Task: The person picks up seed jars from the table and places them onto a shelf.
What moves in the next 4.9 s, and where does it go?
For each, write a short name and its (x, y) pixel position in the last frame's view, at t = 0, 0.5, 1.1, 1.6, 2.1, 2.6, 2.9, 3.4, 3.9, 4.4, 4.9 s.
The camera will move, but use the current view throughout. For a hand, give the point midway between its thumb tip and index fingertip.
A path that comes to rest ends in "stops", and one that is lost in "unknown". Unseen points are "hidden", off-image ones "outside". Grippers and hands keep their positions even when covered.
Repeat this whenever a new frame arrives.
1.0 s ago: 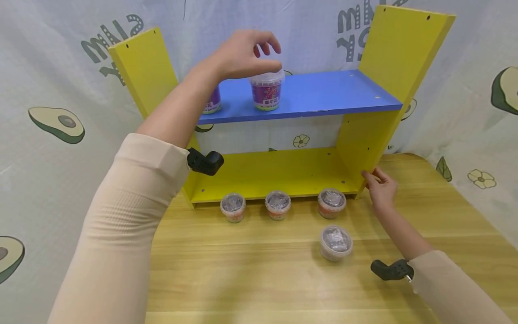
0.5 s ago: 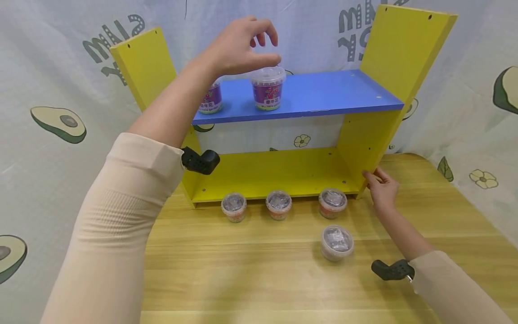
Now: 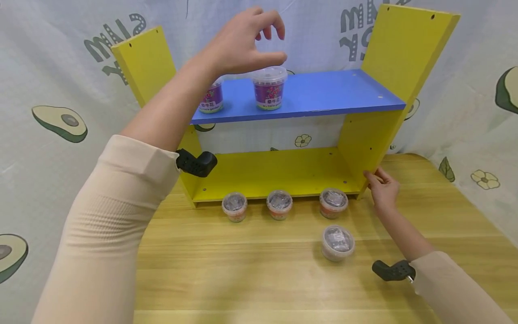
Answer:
left hand: (292, 44) (298, 54) (309, 92) (313, 128) (319, 164) (321, 204) (320, 207) (322, 214) (332, 216) (345, 224) (353, 232)

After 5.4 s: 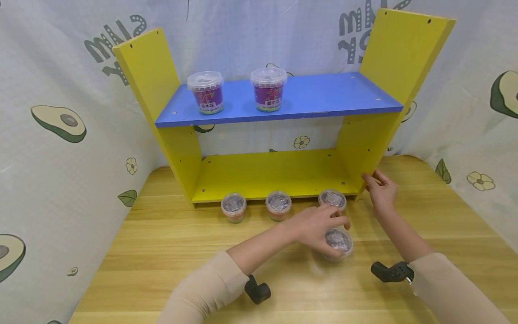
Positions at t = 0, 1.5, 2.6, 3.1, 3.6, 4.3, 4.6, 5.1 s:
clear seed jar with purple label: (337, 245) (339, 246) (338, 246) (332, 239) (329, 229) (327, 201) (322, 194) (324, 187)
left hand: (356, 244) (361, 255) (359, 256) (354, 246) (352, 236) (349, 206) (347, 200) (348, 191)

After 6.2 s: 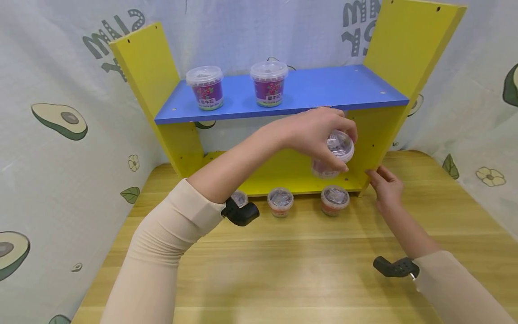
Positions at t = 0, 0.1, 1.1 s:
clear seed jar with purple label: (333, 154) (332, 153) (340, 125)
left hand: (360, 158) (359, 157) (370, 126)

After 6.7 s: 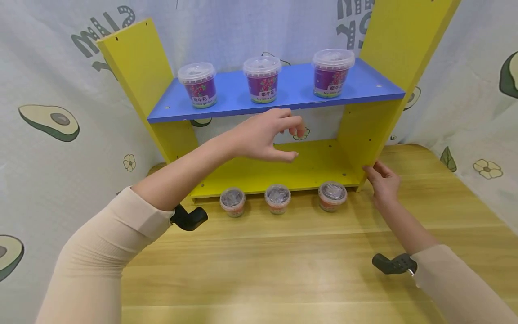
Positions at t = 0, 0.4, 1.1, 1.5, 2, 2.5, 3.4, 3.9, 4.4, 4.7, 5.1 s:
clear seed jar with orange label: (232, 202) (232, 202) (232, 202) (232, 202) (232, 202) (235, 203) (234, 204) (234, 204) (234, 192) (234, 193) (230, 189)
left hand: (310, 147) (295, 163) (277, 180) (263, 187) (253, 192) (253, 201) (252, 205) (253, 204) (252, 191) (253, 191) (249, 189)

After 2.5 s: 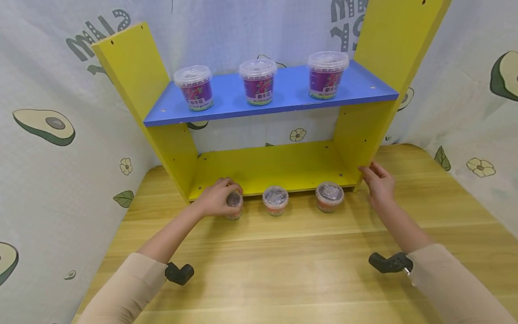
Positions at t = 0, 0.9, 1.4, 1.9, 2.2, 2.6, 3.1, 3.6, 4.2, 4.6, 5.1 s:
clear seed jar with orange label: (232, 205) (232, 206) (232, 206) (231, 194) (232, 194) (228, 191) (222, 184) (220, 179) (215, 176) stops
left hand: (250, 203) (250, 207) (251, 205) (249, 192) (250, 192) (246, 190) (240, 183) (238, 178) (233, 174) stops

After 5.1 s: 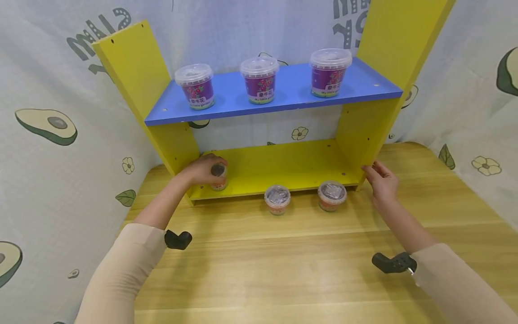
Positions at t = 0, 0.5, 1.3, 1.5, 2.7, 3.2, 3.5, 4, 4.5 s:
left hand: (234, 174) (239, 167) (245, 168) (249, 173) (263, 198) (273, 197) (275, 197) (280, 192) (286, 189)

